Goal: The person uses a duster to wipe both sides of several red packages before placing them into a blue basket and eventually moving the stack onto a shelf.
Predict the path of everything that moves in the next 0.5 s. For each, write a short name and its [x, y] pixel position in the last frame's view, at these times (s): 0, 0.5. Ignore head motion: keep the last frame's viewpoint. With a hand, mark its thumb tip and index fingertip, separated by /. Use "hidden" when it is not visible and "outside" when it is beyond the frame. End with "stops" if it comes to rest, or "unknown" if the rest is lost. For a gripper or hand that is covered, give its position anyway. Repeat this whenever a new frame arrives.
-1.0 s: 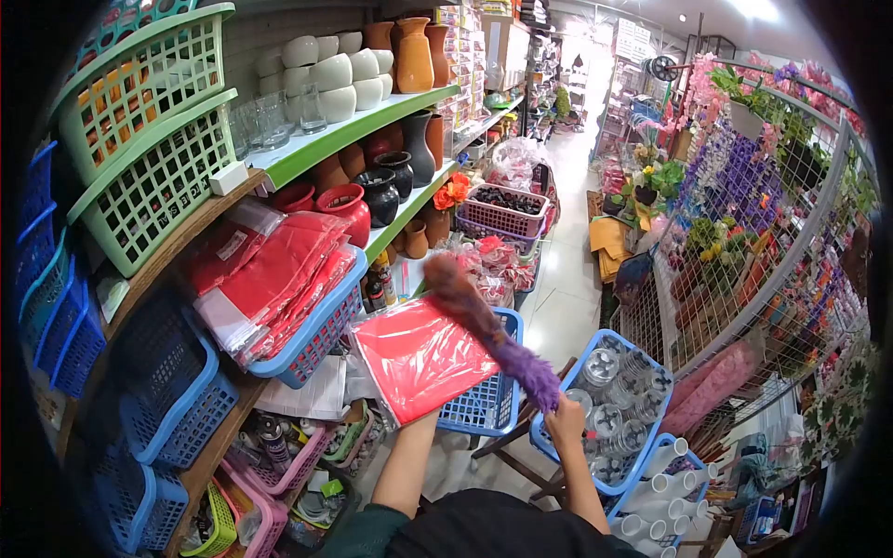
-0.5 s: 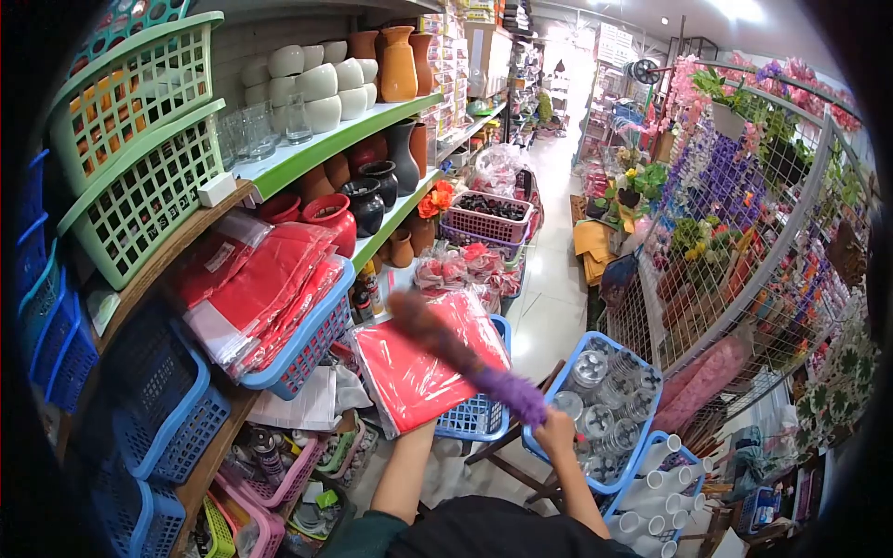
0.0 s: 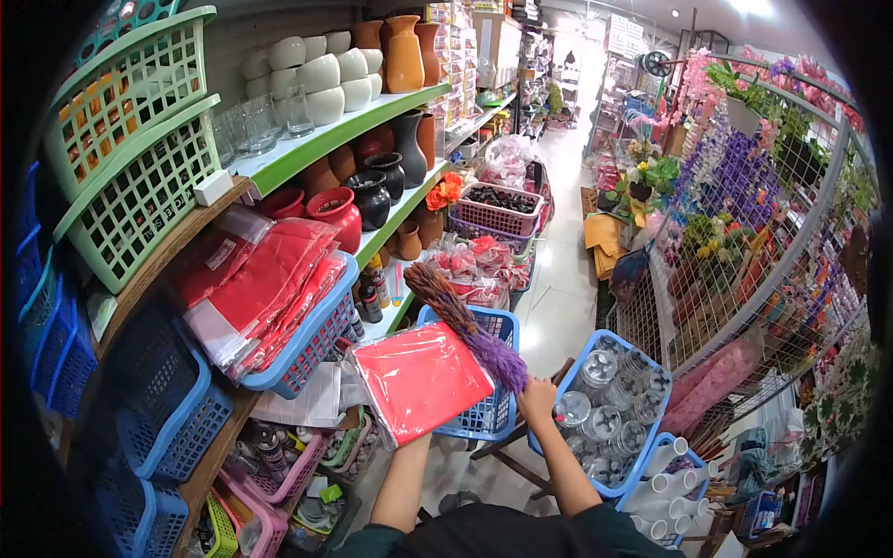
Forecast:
purple and brown feather duster: [474, 335] [507, 379]

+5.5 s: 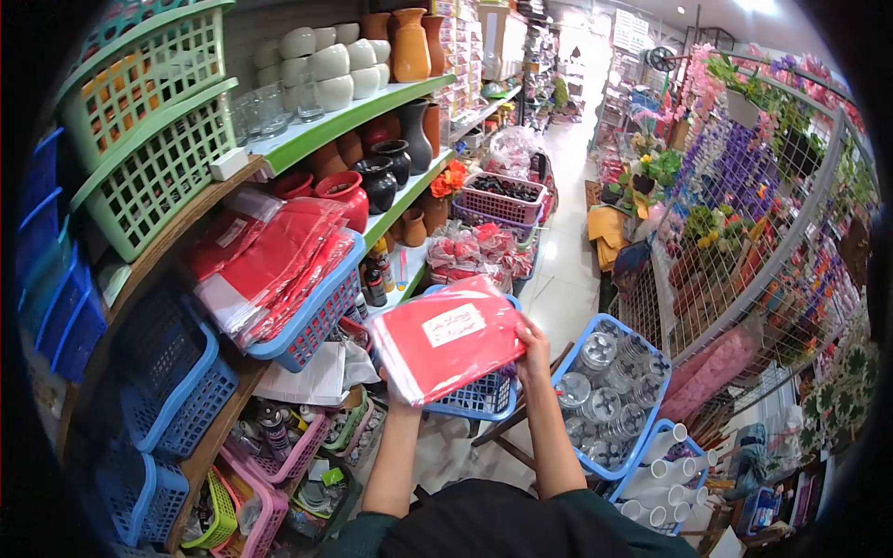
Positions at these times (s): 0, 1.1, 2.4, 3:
stack of red plastic-wrapped packages: [446, 339] [262, 256] stops
right hand: [517, 325]/[516, 310] [307, 214]/[313, 201] [510, 385]/[511, 363] [533, 396]/[543, 384]

